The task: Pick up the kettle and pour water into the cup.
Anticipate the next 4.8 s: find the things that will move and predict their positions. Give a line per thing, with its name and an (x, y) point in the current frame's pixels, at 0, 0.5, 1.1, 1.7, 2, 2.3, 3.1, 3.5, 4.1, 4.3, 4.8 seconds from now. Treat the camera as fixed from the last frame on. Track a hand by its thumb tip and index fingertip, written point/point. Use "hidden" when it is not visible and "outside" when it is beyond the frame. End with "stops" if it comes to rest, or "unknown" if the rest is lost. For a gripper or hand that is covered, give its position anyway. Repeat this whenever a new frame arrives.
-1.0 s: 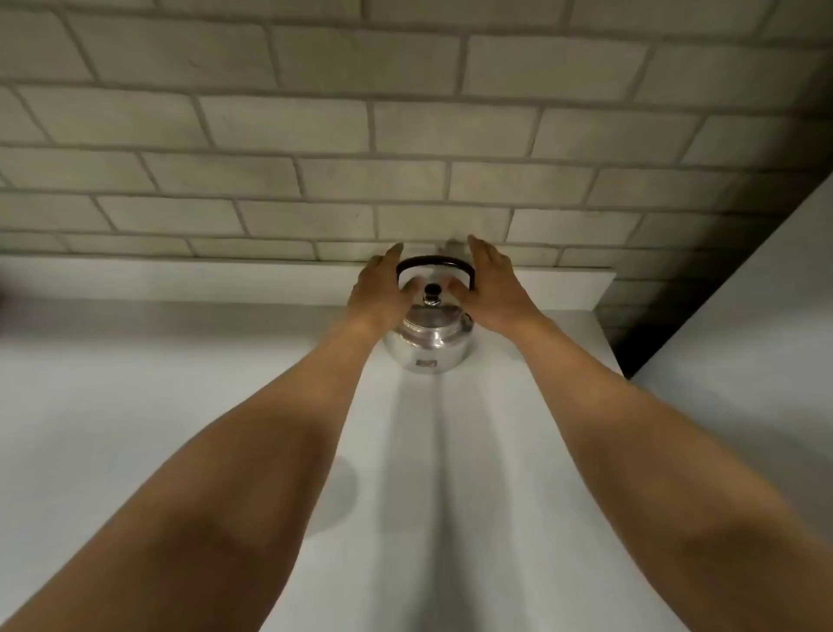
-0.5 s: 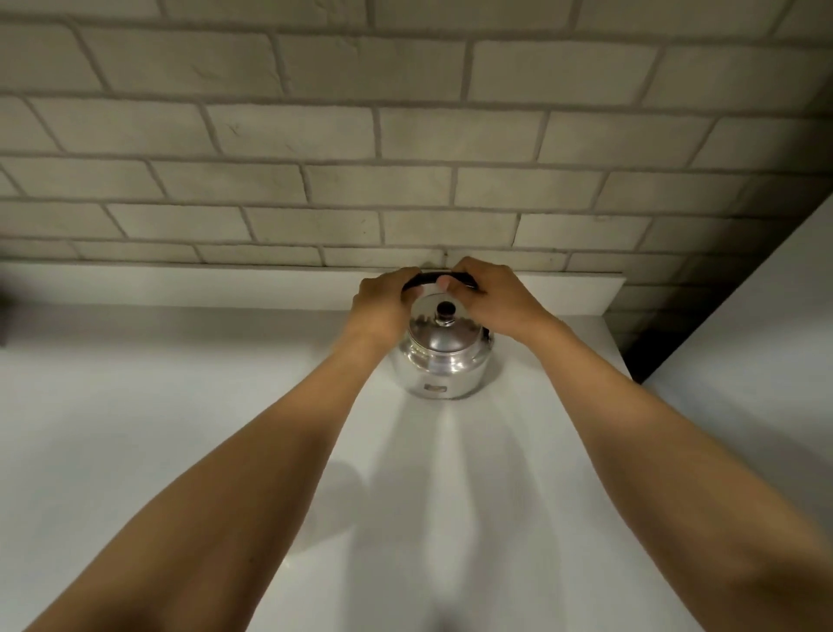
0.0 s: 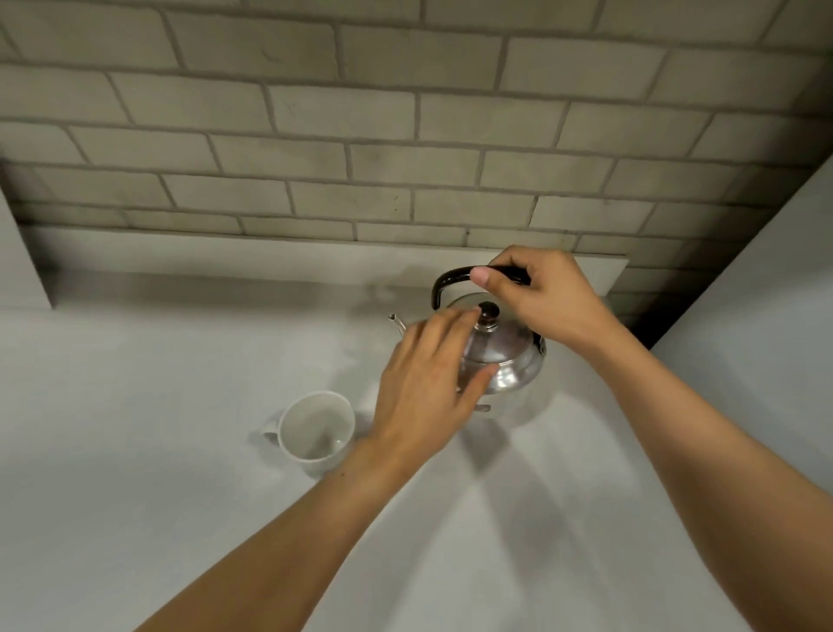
silver kettle with black handle: (484, 354) (473, 400) (464, 423) (474, 420) (475, 419) (475, 412) (474, 405) (473, 404) (475, 399) (474, 400) (463, 401)
left hand: (490, 365)/(470, 316) (479, 413)/(442, 350) (448, 431)/(410, 367) (446, 430)/(413, 368) (445, 428)/(413, 368) (444, 422)/(410, 359) (436, 419)/(413, 364) (434, 417)/(415, 365) (436, 414)/(416, 362) (430, 415)/(410, 360) (427, 414)/(407, 361)
right hand: (474, 267)/(485, 283) (431, 315)/(437, 319) (342, 351)/(361, 346) (322, 360)/(349, 349) (315, 362)/(342, 352) (308, 358)/(339, 351) (297, 362)/(334, 344) (290, 365)/(333, 345) (293, 367)/(336, 344) (292, 368)/(337, 344) (289, 357)/(332, 339)

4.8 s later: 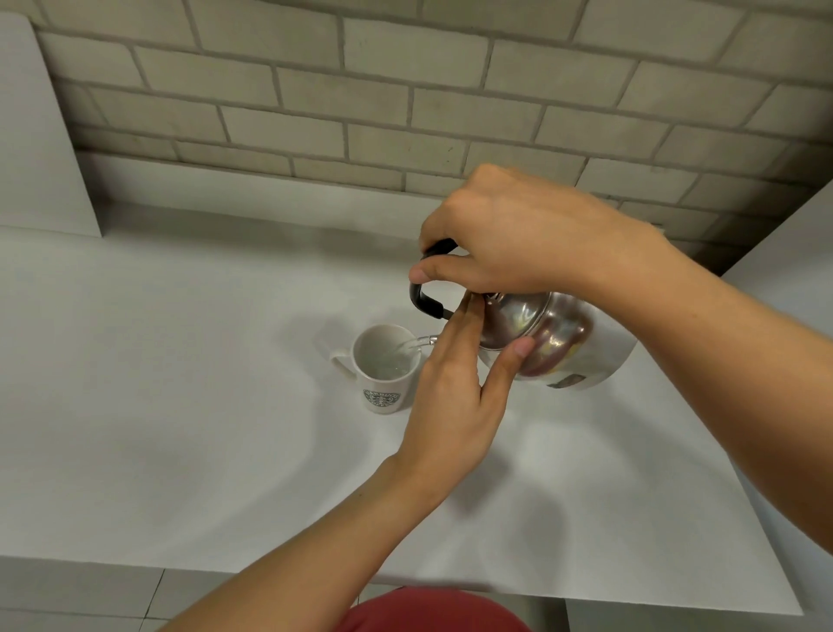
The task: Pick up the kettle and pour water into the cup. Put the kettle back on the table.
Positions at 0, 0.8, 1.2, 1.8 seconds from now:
silver kettle with black handle: (545, 326) (539, 356) (540, 361) (537, 264)
left hand: (522, 330)/(493, 289) (492, 300)/(476, 258) (510, 292)/(524, 262) (507, 208)/(526, 180)
right hand: (404, 269)/(432, 261) (538, 273)/(534, 264) (567, 294)/(557, 267) (577, 224)/(568, 187)

